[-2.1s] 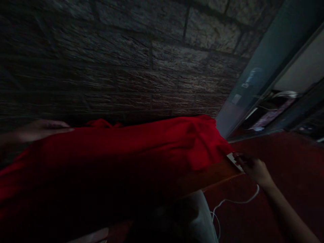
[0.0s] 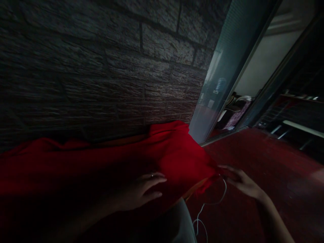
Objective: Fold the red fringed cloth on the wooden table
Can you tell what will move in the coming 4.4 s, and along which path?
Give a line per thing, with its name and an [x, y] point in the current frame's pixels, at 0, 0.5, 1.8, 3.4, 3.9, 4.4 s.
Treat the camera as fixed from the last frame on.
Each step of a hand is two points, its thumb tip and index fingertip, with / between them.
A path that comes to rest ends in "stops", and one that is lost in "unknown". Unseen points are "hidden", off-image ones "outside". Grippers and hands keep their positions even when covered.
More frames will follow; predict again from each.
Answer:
red fringed cloth: [114, 175] [119, 172] [126, 167] [127, 162] [130, 164] [129, 169]
left hand: [158, 194]/[167, 182] [156, 192]/[161, 178] [138, 139]/[138, 143] [132, 136]/[132, 140] [135, 138]/[134, 140] [135, 138]/[134, 142]
right hand: [224, 175]/[218, 166] [187, 135]/[188, 135] [184, 124]/[187, 128] [189, 121]/[188, 121] [210, 165]/[209, 164] [208, 163]/[206, 164]

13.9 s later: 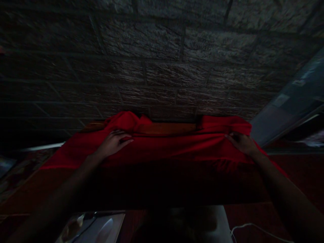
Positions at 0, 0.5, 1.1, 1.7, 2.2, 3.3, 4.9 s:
red fringed cloth: [162, 147] [160, 147] [163, 146] [162, 146] [162, 153] [166, 151] [174, 145]
left hand: [133, 141]/[132, 139] [125, 134]/[126, 132] [131, 141]/[130, 135] [116, 158]/[123, 154] [124, 171]/[136, 167] [167, 141]/[166, 139] [157, 134]/[155, 136]
right hand: [226, 136]/[228, 138] [226, 135]/[228, 137] [214, 159]/[211, 154] [197, 163]/[191, 163] [201, 170]/[195, 168] [262, 150]/[257, 149] [265, 123]/[263, 124]

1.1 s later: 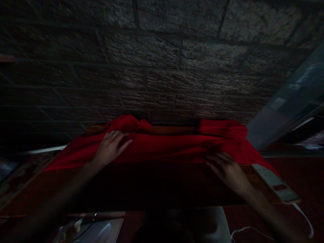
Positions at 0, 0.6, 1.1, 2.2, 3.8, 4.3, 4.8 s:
red fringed cloth: [162, 148] [161, 149] [161, 155] [165, 154] [173, 147] [170, 149] [167, 151]
left hand: [131, 144]/[131, 138] [117, 160]/[124, 156] [124, 174]/[136, 169] [166, 144]/[165, 142] [156, 137]/[154, 140] unknown
right hand: [211, 161]/[208, 156] [194, 165]/[189, 165] [198, 172]/[193, 170] [257, 152]/[252, 151] [260, 126]/[258, 127] unknown

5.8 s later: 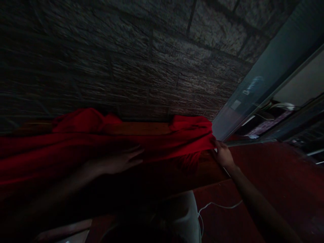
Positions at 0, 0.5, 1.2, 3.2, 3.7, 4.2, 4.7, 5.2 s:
red fringed cloth: [137, 147] [138, 147] [135, 147] hidden [124, 164] [135, 162] [156, 158] [157, 154]
right hand: [212, 148]/[211, 139] [216, 147]/[211, 136] [202, 148]/[197, 140] unknown

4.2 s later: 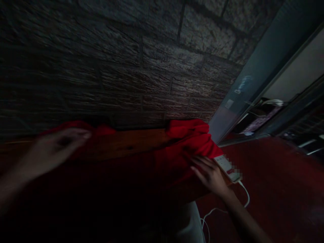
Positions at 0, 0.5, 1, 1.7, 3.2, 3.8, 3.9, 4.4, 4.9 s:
red fringed cloth: [132, 177] [155, 168] [156, 164] [158, 167] [151, 168] [152, 170] [151, 169] [151, 170] [131, 177]
left hand: [98, 134]/[101, 134] [177, 145]/[174, 144] [183, 138]/[179, 143] [184, 148]/[181, 144] [183, 145]/[183, 144] [182, 144]/[180, 146] [182, 141]/[179, 144] [177, 144]/[176, 145] [143, 154]/[144, 152]
right hand: [194, 170]/[190, 160] [238, 166]/[233, 161] [240, 154]/[237, 153] [240, 167]/[233, 162] [214, 137]/[215, 142] [219, 134]/[217, 136] [217, 135]/[215, 137] [204, 136]/[203, 134] [155, 152]/[153, 148]

